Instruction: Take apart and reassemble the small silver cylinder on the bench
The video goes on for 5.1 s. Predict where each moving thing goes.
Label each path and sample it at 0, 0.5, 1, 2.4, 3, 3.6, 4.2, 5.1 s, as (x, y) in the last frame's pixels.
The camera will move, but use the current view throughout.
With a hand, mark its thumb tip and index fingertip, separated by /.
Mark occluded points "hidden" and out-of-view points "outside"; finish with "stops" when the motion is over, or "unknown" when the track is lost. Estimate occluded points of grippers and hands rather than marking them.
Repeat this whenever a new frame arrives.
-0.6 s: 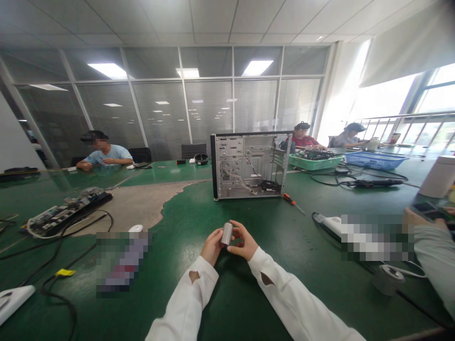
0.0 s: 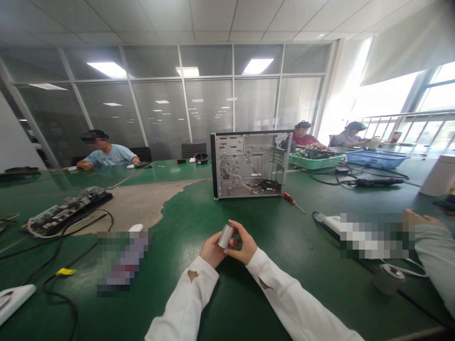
left hand: (223, 231)/(234, 232) (225, 231)/(234, 235) (225, 229)/(230, 229) (223, 229)/(232, 231) (225, 231)/(235, 235) (230, 234)/(231, 230) (229, 239)/(226, 229) (235, 247)/(235, 233)
right hand: (229, 252)/(230, 222) (228, 253)/(231, 225) (230, 248)/(234, 223) (228, 253)/(229, 226) (232, 241)/(230, 234) (234, 255)/(229, 227) (244, 235)/(242, 219) (233, 240)/(230, 235)

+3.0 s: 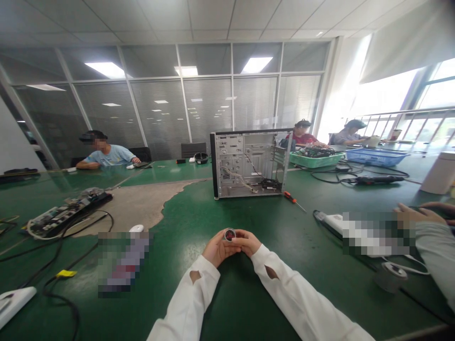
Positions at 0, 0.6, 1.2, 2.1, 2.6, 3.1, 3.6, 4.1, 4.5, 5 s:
small silver cylinder: (230, 236) (231, 239) (224, 234) (230, 239) (224, 234) (219, 234) (220, 236) (221, 236) (236, 246) (341, 297)
left hand: (226, 231)/(235, 235) (231, 234)/(231, 230) (230, 239)/(227, 228) (236, 247)/(235, 233) (231, 241)/(229, 230) (220, 244)/(221, 228) (217, 244)/(220, 230) (214, 240)/(216, 229) (222, 248)/(227, 236) (220, 244)/(225, 232)
right hand: (232, 241)/(230, 234) (235, 255)/(229, 227) (245, 235)/(243, 219) (234, 240)/(231, 235) (242, 233)/(241, 232) (253, 227)/(252, 223) (253, 225)/(255, 223) (253, 227)/(252, 223) (233, 252)/(229, 238) (328, 299)/(325, 275)

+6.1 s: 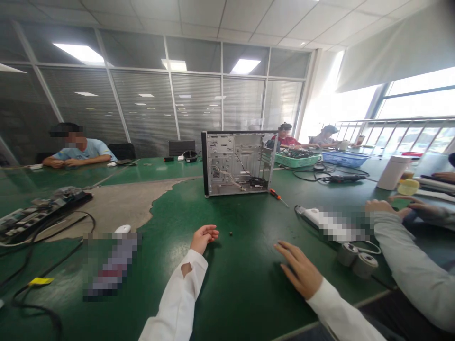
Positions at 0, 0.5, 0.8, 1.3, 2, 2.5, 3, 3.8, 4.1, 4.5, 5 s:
small silver cylinder: (347, 254) (347, 254) (347, 254) (347, 254) (347, 254) (347, 254) (347, 252) (223, 231) (218, 230) stops
left hand: (212, 238)/(215, 228) (211, 238)/(215, 228) (211, 238)/(215, 228) (211, 237)/(215, 228) (211, 237)/(214, 227) (211, 237)/(214, 228) (211, 237)/(214, 228) (209, 236)/(212, 227) (210, 237)/(214, 226) (223, 240)/(219, 228) (219, 235)/(219, 228)
right hand: (285, 266)/(275, 248) (235, 242)/(227, 245) (306, 254)/(297, 248) unknown

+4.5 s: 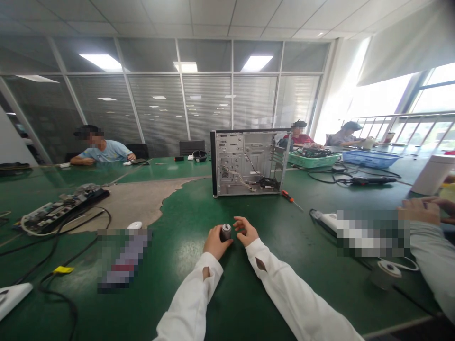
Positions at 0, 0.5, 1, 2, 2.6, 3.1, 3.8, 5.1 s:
left hand: (230, 242)/(227, 229) (227, 237)/(227, 229) (221, 236)/(227, 227) (221, 236)/(227, 223) (223, 238)/(229, 223) (226, 240)/(230, 222) (231, 231)/(229, 232) (225, 229)/(231, 225)
right hand: (240, 236)/(235, 219) (230, 238)/(231, 226) (228, 236)/(229, 230) (229, 237)/(228, 233) (226, 244)/(233, 221) (228, 245)/(235, 218) (235, 246)/(230, 221) (229, 247)/(234, 217)

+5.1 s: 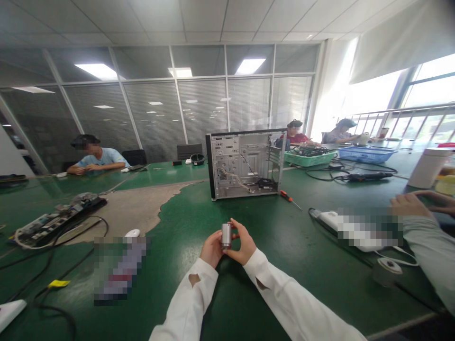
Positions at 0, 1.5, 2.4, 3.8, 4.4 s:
left hand: (223, 233)/(229, 228) (222, 229)/(224, 226) (234, 247)/(237, 230) (228, 245)/(226, 235) (232, 248)/(229, 239)
right hand: (228, 251)/(232, 220) (226, 244)/(229, 249) (238, 228)/(235, 230) (236, 241)/(232, 229) (234, 240)/(228, 234)

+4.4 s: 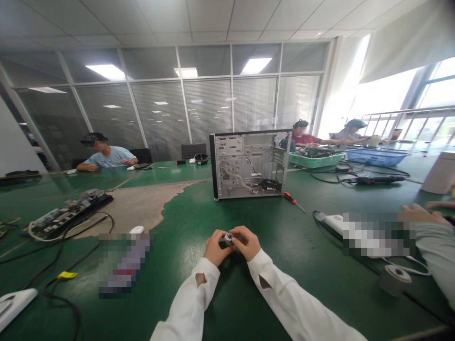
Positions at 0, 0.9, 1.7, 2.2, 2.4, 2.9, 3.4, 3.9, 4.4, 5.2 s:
small silver cylinder: (226, 241) (228, 239) (220, 235) (220, 235) (220, 235) (221, 236) (221, 236) (232, 243) (267, 270) (415, 293)
tiny dark metal nut: hidden (234, 230) (238, 239) stops
left hand: (233, 248)/(231, 238) (234, 247)/(232, 238) (215, 244)/(219, 228) (213, 244)/(218, 230) (213, 244)/(219, 230) (213, 244)/(219, 231) (213, 244)/(219, 231) (219, 245)/(225, 236) stops
right hand: (235, 240)/(230, 234) (237, 234)/(234, 232) (249, 235)/(243, 228) (249, 234)/(243, 228) (249, 235)/(243, 229) (248, 236)/(242, 230) (248, 236)/(242, 230) (230, 253)/(227, 236) (262, 276)/(260, 261) (402, 294)/(409, 278)

